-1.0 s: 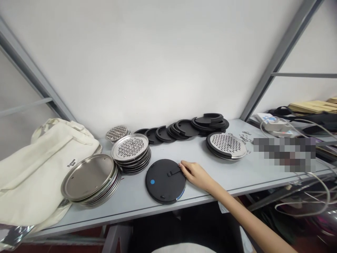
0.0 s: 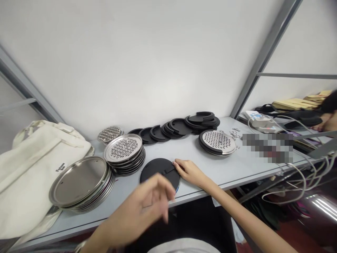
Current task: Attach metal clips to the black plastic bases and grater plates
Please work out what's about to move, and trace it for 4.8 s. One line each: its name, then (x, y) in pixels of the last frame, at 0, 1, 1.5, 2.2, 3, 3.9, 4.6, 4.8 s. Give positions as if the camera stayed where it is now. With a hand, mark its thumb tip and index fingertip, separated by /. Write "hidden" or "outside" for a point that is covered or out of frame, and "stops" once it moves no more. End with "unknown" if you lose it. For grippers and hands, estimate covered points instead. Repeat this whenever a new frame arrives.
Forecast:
left hand: (167, 185)/(169, 184) (173, 170)/(172, 163) (173, 170)/(173, 167) (173, 170)/(174, 167) (170, 167)/(173, 167) (171, 172)/(166, 172) stops
right hand: (174, 163)/(178, 171) (175, 163)/(177, 172) (175, 164)/(177, 171) (175, 164)/(177, 172) (176, 163)/(179, 171) (175, 165)/(176, 171) (174, 162)/(177, 172) (179, 157)/(181, 165)

